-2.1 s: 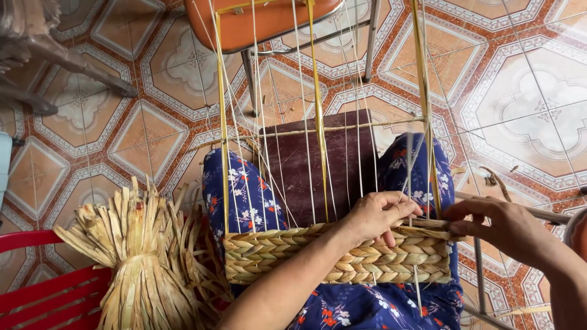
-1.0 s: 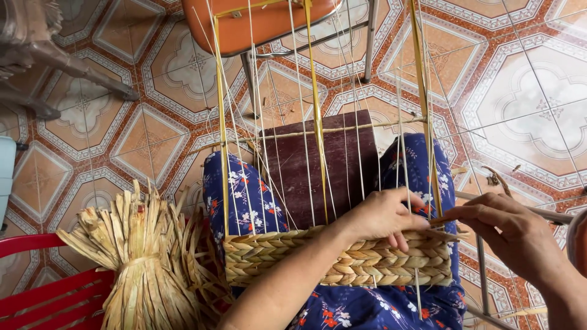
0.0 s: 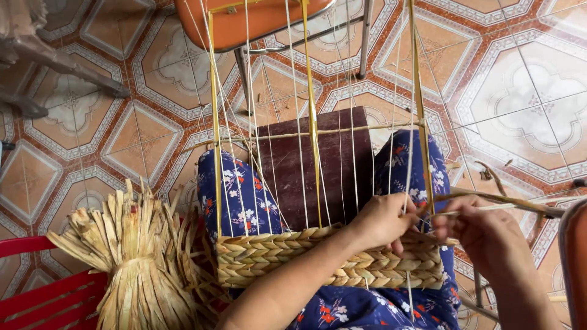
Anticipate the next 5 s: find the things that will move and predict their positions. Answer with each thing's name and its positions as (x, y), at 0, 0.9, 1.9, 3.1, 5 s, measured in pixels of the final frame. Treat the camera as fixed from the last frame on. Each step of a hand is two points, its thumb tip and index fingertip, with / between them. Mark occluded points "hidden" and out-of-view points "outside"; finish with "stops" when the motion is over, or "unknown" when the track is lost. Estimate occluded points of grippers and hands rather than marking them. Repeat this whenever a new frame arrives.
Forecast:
long dried water hyacinth strand: (486, 197) (451, 235) (437, 227) (439, 208) (442, 201)
left hand: (414, 217)/(412, 216) (411, 207)/(410, 195) (422, 222)/(416, 221) (413, 217)/(409, 217) (401, 204)/(405, 197)
right hand: (475, 206)/(457, 208) (459, 243)/(462, 236) (441, 235)/(441, 223) (425, 232)/(433, 218) unknown

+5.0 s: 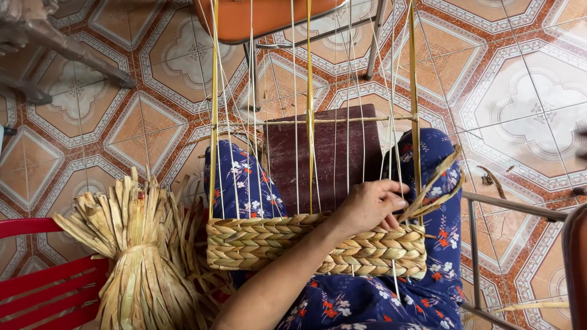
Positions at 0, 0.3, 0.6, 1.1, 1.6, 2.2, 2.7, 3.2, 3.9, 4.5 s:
long dried water hyacinth strand: (442, 199) (443, 201) (440, 202) (438, 193) (420, 183) (416, 180) (415, 177) (390, 157) (491, 247) (498, 267)
left hand: (401, 200)/(405, 194) (400, 223)/(400, 218) (396, 222)/(397, 217) (390, 222)/(389, 219) (389, 215)/(382, 211) (391, 211)/(389, 207) (380, 212)/(390, 202) (362, 213)/(378, 199) (478, 237)/(492, 218) (371, 212)/(372, 200)

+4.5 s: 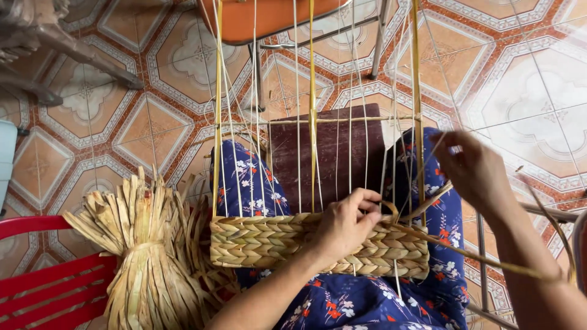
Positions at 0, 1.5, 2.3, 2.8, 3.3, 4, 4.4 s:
long dried water hyacinth strand: (504, 266) (515, 255) (504, 250) (464, 203) (465, 186) (484, 200) (442, 230)
left hand: (376, 212)/(377, 201) (395, 214)/(404, 212) (398, 217)/(406, 220) (401, 226)/(405, 223) (401, 229)/(402, 225) (415, 230)/(413, 226) (405, 211)/(407, 211)
right hand: (437, 149)/(435, 145) (440, 245)/(433, 242) (445, 252)/(444, 237) (426, 215)/(416, 208) (463, 193)/(456, 191) (437, 234)/(440, 214) (475, 247)/(464, 232)

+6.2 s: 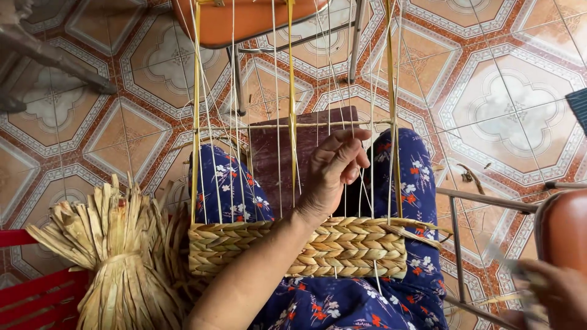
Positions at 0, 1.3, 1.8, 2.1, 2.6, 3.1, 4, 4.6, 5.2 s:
long dried water hyacinth strand: (427, 226) (427, 226) (427, 226) (427, 226) (428, 232) (429, 225) (401, 163) (428, 175) (455, 191)
left hand: (355, 145)/(368, 140) (431, 188)/(437, 177) (478, 226)/(477, 213) (441, 229)/(439, 211) (398, 220)/(397, 198) (398, 212)/(398, 211) (391, 230)/(389, 237) (402, 238)/(403, 231) (418, 243)/(418, 231)

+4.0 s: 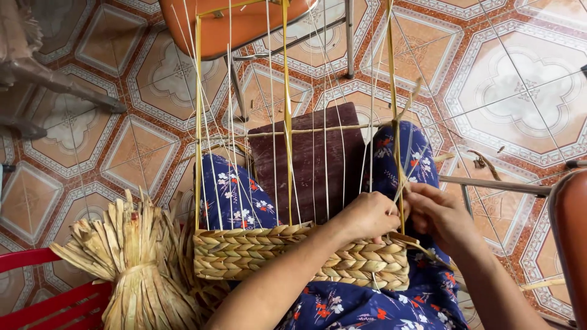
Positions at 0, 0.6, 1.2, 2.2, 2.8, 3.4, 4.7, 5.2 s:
yellow wire frame with woven straw panel: (295, 238) (304, 233) (307, 230) (308, 217) (300, 209) (298, 211) (287, 205) (307, 215)
long dried water hyacinth strand: (398, 151) (426, 161) (452, 175) hidden (440, 234) (422, 203) (417, 178) (445, 193)
left hand: (396, 220)/(395, 227) (407, 227)/(407, 220) (424, 231)/(423, 219) (431, 228)/(426, 220) (412, 191)/(410, 193) (412, 192)/(411, 192) (400, 183)/(398, 172) (286, 220)/(289, 223)
right hand: (416, 197)/(406, 191) (476, 215)/(466, 213) (508, 205)/(489, 196) unknown

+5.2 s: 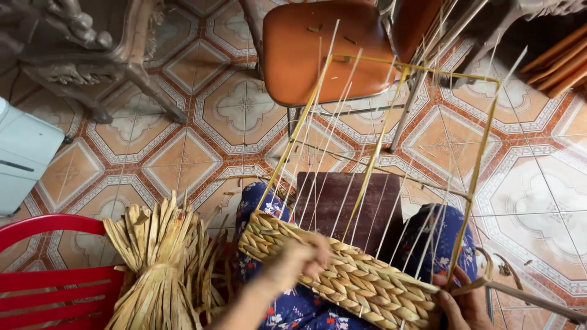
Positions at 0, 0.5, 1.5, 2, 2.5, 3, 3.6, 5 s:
yellow wire frame with woven straw panel: (338, 260) (326, 251) (346, 223) (347, 224) (340, 226) stops
long dried water hyacinth strand: (475, 282) (473, 242) (432, 180) (432, 183) (407, 158) (390, 163) (406, 152) hidden
left hand: (317, 259)/(321, 263) (233, 226)/(232, 210) (258, 208)/(258, 208) (267, 200)/(258, 188) (403, 214)/(400, 207) (407, 214)/(407, 216) (417, 193)/(418, 185) (397, 233)/(393, 226)
right hand: (443, 293)/(454, 270) (433, 263)/(441, 235) (434, 207)/(432, 198) (436, 208)/(432, 199) (429, 213)/(422, 200) (424, 206)/(422, 200) (423, 208)/(421, 207) (451, 175)/(446, 166)

